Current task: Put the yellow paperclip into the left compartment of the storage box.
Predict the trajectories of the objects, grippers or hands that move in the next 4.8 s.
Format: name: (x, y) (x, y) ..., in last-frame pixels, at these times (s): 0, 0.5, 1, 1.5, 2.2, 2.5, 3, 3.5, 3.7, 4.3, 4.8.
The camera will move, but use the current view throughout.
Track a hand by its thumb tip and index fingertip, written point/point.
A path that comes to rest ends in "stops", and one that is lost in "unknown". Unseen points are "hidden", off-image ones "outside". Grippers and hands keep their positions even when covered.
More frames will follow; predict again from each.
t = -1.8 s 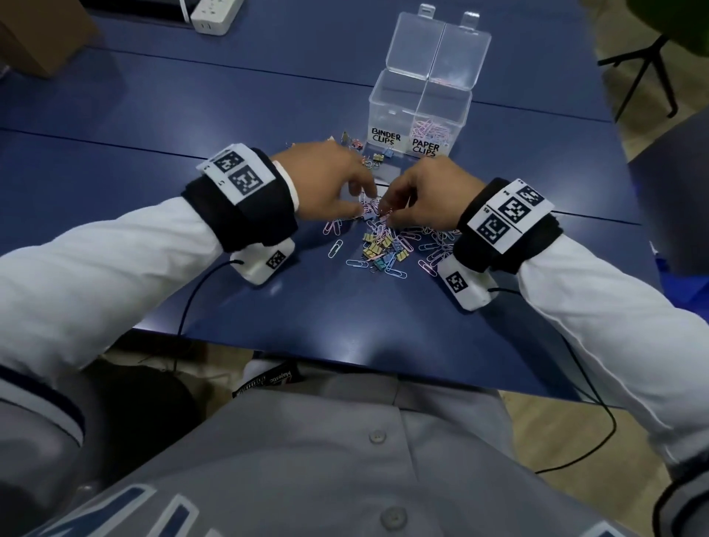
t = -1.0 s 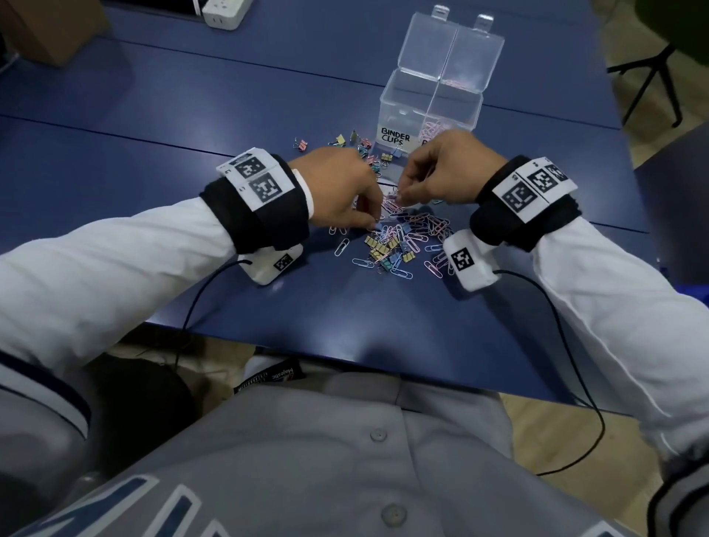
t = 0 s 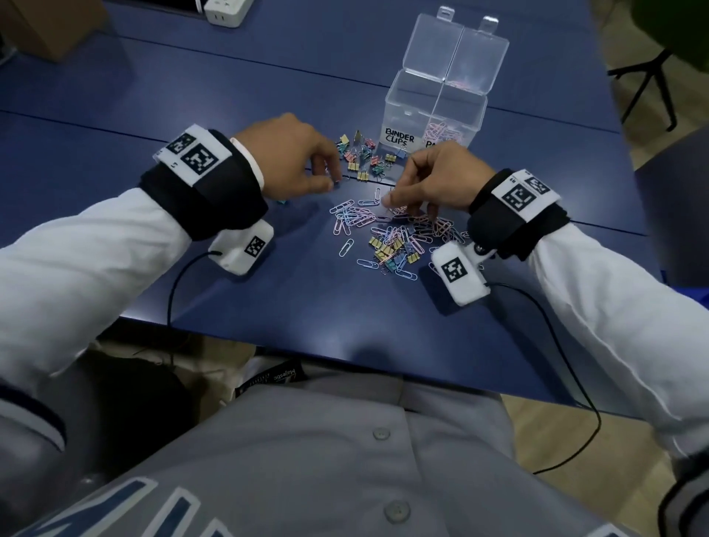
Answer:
pink paperclip: hidden hidden hidden hidden hidden hidden (392, 213) (407, 191) (433, 147) (467, 92) hidden
left hand: (331, 179)/(336, 174) (360, 231)/(361, 208) (342, 178)/(347, 163) (358, 179)/(370, 166) (342, 172)/(355, 160) (367, 220)/(360, 200) (372, 224)/(365, 209) (375, 229)/(370, 212) (372, 219)/(369, 214) (474, 80)/(466, 75) (458, 130)/(464, 112)
right hand: (383, 204)/(404, 196) (370, 157)/(376, 150) (396, 188)/(388, 174) (401, 181)/(371, 167) (407, 183)/(379, 183) (389, 210)/(383, 188) (398, 214)/(392, 206) (412, 195)/(408, 192) (441, 147)/(437, 147) (470, 106)/(469, 94) (455, 241)/(444, 208)

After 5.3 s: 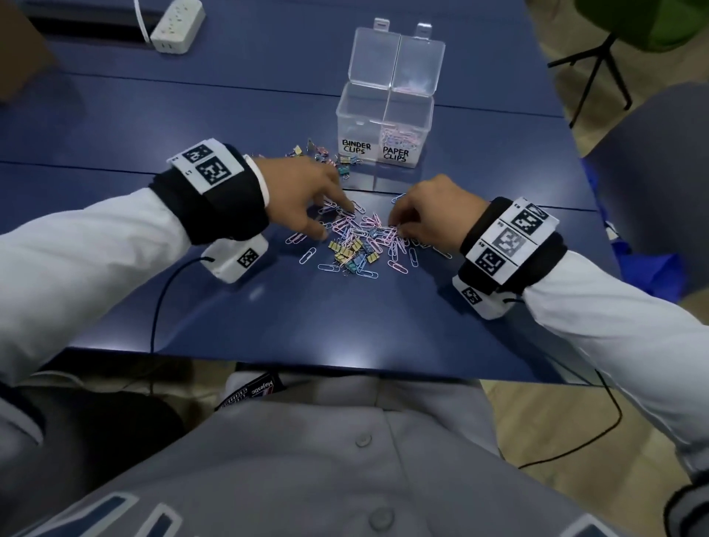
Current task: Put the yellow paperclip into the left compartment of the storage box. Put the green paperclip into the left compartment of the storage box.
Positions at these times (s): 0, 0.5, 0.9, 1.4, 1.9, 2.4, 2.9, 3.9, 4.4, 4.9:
pinch of pink paperclips: hidden hidden (381, 221) (394, 180) (418, 82) (434, 95) hidden hidden hidden hidden
pink paperclip: hidden hidden (355, 216) (350, 210) (372, 121) (414, 92) hidden hidden hidden hidden
left hand: (327, 237)/(350, 212) (346, 233)/(367, 210) (350, 215)/(353, 211) (345, 209)/(347, 205) (374, 124)/(368, 119) (410, 86)/(407, 88) (349, 237)/(348, 228) (272, 192)/(271, 177) (352, 263)/(357, 241) (330, 238)/(340, 235)
right hand: (400, 228)/(391, 221) (394, 253)/(375, 226) (389, 223)/(383, 213) (399, 187)/(402, 181) (417, 96)/(423, 91) (440, 112)/(436, 93) (375, 229)/(364, 205) (325, 177)/(321, 167) (377, 261)/(369, 245) (362, 253)/(365, 245)

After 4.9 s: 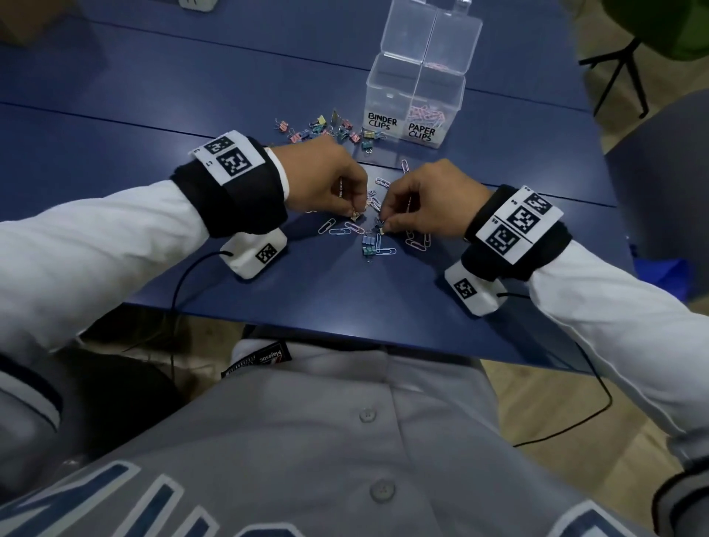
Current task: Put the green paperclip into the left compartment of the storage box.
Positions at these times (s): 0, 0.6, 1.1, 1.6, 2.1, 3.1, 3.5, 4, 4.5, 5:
yellow binder clip: (357, 216) (345, 210) (271, 167) hidden hidden hidden hidden hidden hidden hidden
left hand: (352, 210)/(361, 207) (343, 195)/(345, 188) (282, 138)/(281, 132) (357, 213)/(362, 197) (317, 162)/(317, 149) (368, 241)/(364, 229) (365, 234)/(367, 226) (357, 216)/(365, 211) (292, 158)/(292, 150) (315, 210)/(317, 191)
right hand: (383, 227)/(385, 220) (395, 205)/(391, 193) (354, 140)/(356, 137) (378, 195)/(369, 174) (354, 169)/(342, 148) (373, 256)/(384, 246) (373, 263)/(381, 254) (366, 249)/(364, 243) (348, 274)/(347, 252) (349, 154)/(347, 140)

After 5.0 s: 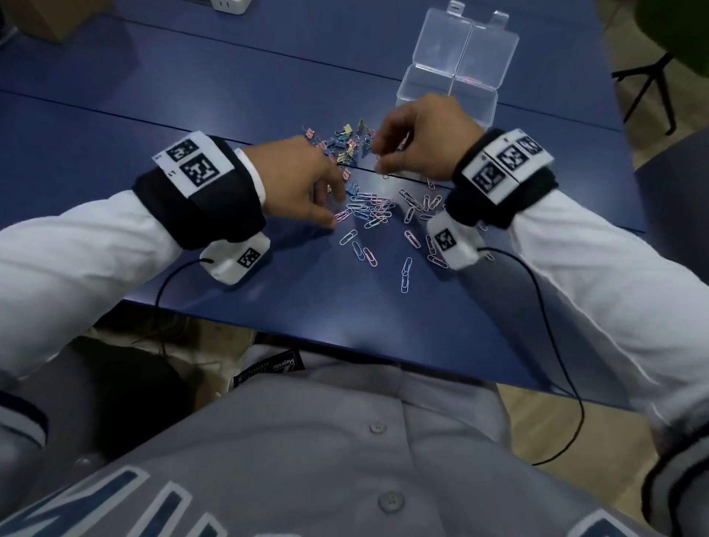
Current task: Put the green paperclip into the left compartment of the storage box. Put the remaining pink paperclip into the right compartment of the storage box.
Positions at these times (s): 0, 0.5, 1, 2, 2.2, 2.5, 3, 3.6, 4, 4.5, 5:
pinch of pink and blue paperclips: hidden hidden hidden hidden hidden hidden (414, 214) (430, 191) (468, 89) (488, 64) hidden
pinch of pale paperclips: hidden hidden hidden hidden hidden hidden hidden (403, 221) (403, 201) (462, 71) hidden
left hand: (338, 221)/(341, 201) (378, 225)/(395, 205) (383, 227)/(400, 201) (372, 256)/(395, 212) (371, 257)/(394, 219) (390, 241)/(395, 211) (393, 243)/(401, 210) (399, 218)/(400, 217) (397, 191)/(395, 192) (464, 63)/(455, 64) (456, 110)/(454, 106)
right hand: (375, 167)/(374, 152) (468, 216)/(456, 202) (460, 219)/(436, 203) (435, 234)/(412, 200) (431, 231)/(412, 200) (425, 225)/(418, 184) (422, 211)/(415, 209) (435, 193)/(437, 192) (466, 99)/(468, 97) (490, 74)/(492, 73) (499, 128)/(495, 120)

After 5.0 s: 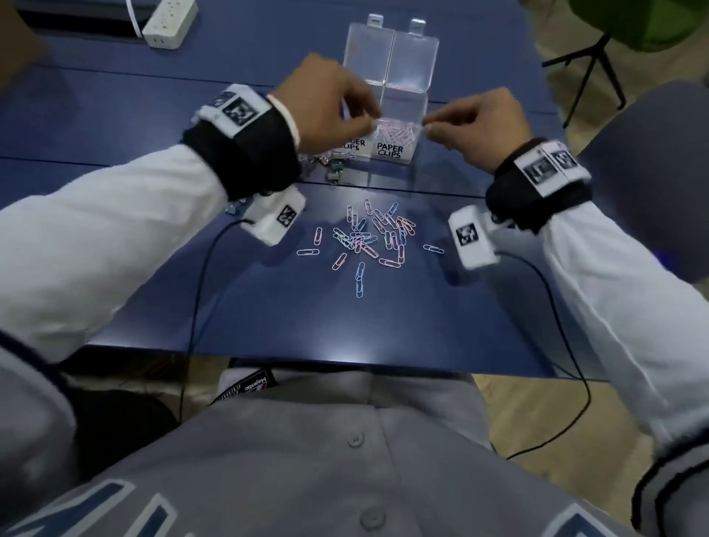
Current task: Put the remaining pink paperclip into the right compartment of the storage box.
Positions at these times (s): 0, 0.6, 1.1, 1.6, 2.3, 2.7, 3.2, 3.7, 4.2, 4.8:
bunch of pink and blue paperclips: hidden hidden (417, 226) (422, 236) (437, 230) (451, 232) (446, 231) (430, 230) (415, 223) (423, 233)
left hand: (379, 117)/(379, 113) (372, 281)/(352, 253) (348, 232)/(343, 214) (366, 226)/(366, 223) (425, 162)/(411, 167) (397, 253)/(418, 229) (392, 231)/(394, 231) (375, 222)/(377, 218) (415, 201)/(415, 198) (348, 219)/(382, 210)
right hand: (427, 128)/(423, 121) (424, 240)/(420, 239) (417, 223)/(407, 216) (425, 218)/(409, 215) (450, 207)/(430, 205) (449, 199)/(445, 210) (444, 191)/(431, 206) (424, 187)/(412, 204) (428, 194)/(400, 194) (423, 215)/(408, 204)

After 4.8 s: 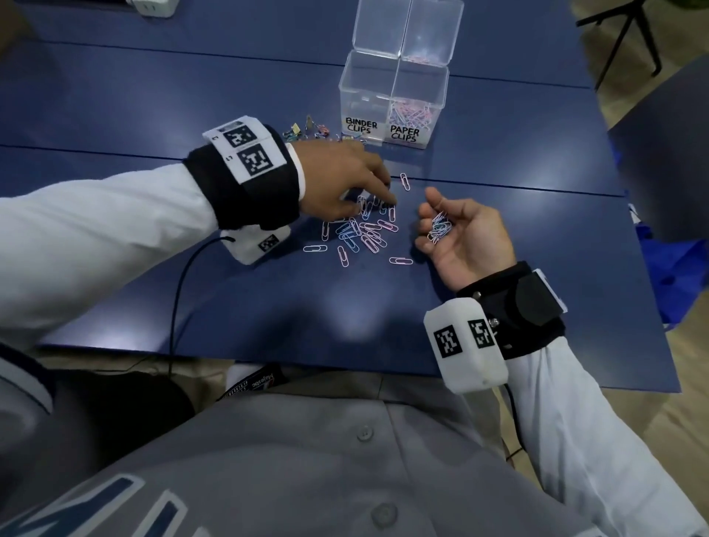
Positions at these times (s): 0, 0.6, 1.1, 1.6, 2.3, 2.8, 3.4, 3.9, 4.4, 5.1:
bunch of pink and blue paperclips: (439, 228) (435, 228) (432, 226) (429, 221) (441, 226) (439, 227) (421, 215) (459, 74) hidden hidden
left hand: (357, 211)/(394, 201) (359, 205)/(360, 204) (355, 213)/(356, 209) (428, 197)/(430, 190) (390, 210)/(402, 208) (386, 218)/(392, 217) (435, 189)/(434, 177) (349, 231)/(355, 190) (344, 239)/(353, 197) (437, 268)/(459, 254)
right hand: (439, 207)/(424, 196) (435, 195)/(418, 198) (430, 195)/(415, 197) (440, 189)/(418, 185) (447, 196)/(432, 196) (446, 191)/(428, 196) (436, 180)/(411, 180) (458, 23)/(439, 53) outside/(423, 67) (521, 204)/(497, 212)

